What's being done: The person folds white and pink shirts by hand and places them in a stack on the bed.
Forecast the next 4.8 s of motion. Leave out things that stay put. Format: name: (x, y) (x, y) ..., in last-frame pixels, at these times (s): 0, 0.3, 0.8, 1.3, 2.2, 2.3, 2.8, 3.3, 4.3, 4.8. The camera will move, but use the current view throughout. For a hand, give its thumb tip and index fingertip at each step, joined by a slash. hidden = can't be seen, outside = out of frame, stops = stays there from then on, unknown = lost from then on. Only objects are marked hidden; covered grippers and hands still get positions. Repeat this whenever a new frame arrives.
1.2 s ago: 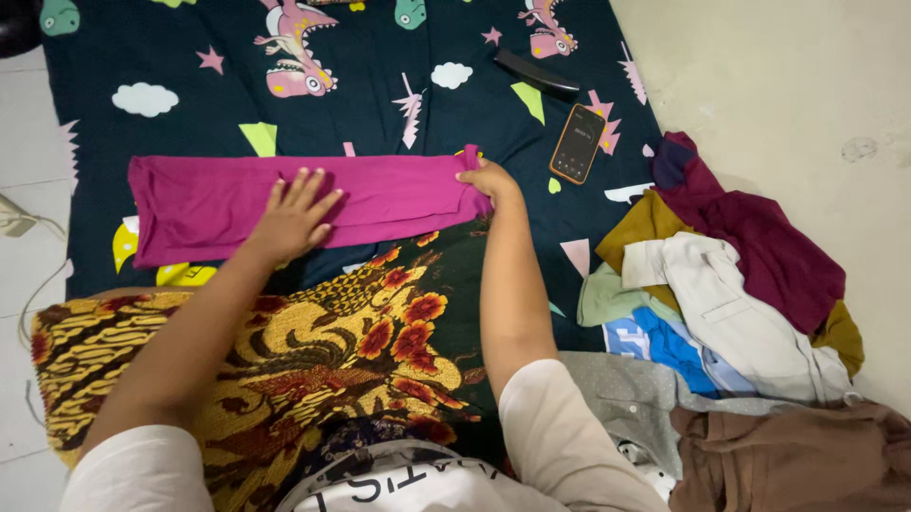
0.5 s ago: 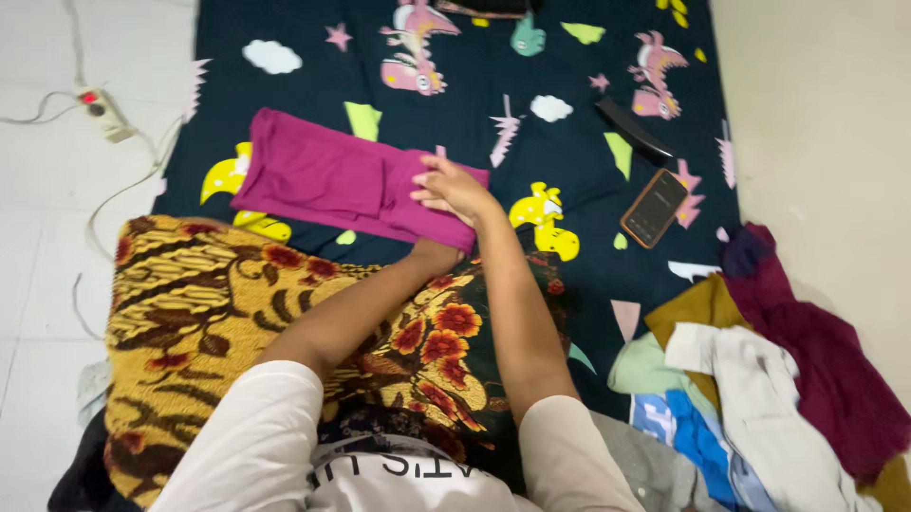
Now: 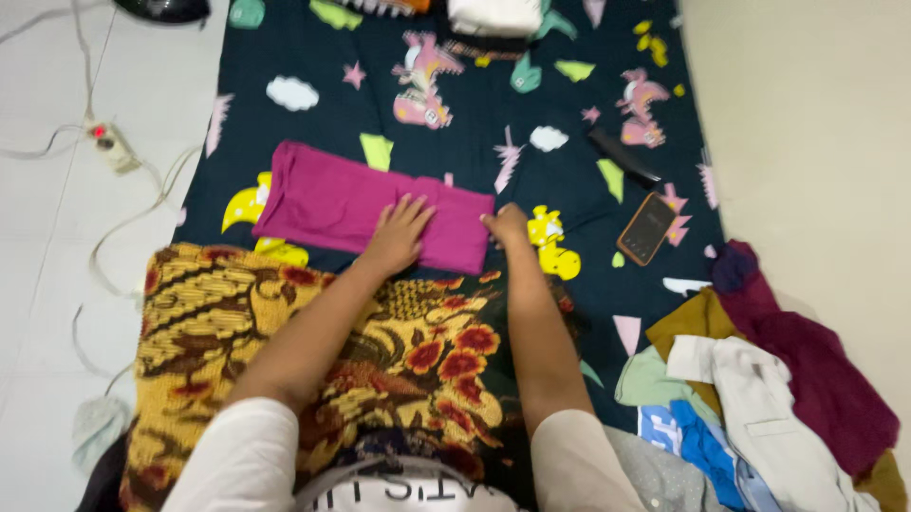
pink shirt: (377, 210) (373, 219) (425, 214) (384, 212) (360, 211) (360, 212) (387, 200) (445, 190) outside outside
yellow and red floral blanket: (349, 363) (349, 363) (349, 363) (349, 363) (349, 363) (349, 363) (363, 375) (353, 357) (320, 300) (320, 300)
left hand: (423, 246)/(439, 219) (411, 251)/(418, 215) (435, 250)/(443, 215) (363, 175)/(382, 180) (349, 220)/(329, 183) (344, 218)/(325, 182) (237, 252)/(226, 254) (211, 204)/(201, 201) (386, 241)/(381, 206) (388, 236)/(385, 203)
right hand: (480, 217)/(492, 222) (465, 227)/(467, 227) (514, 198)/(512, 192) (389, 177)/(401, 157) (389, 206)/(395, 203) (392, 203)/(392, 205) (427, 180)/(426, 176) (487, 171)/(468, 166) outside (518, 34)/(497, 31)

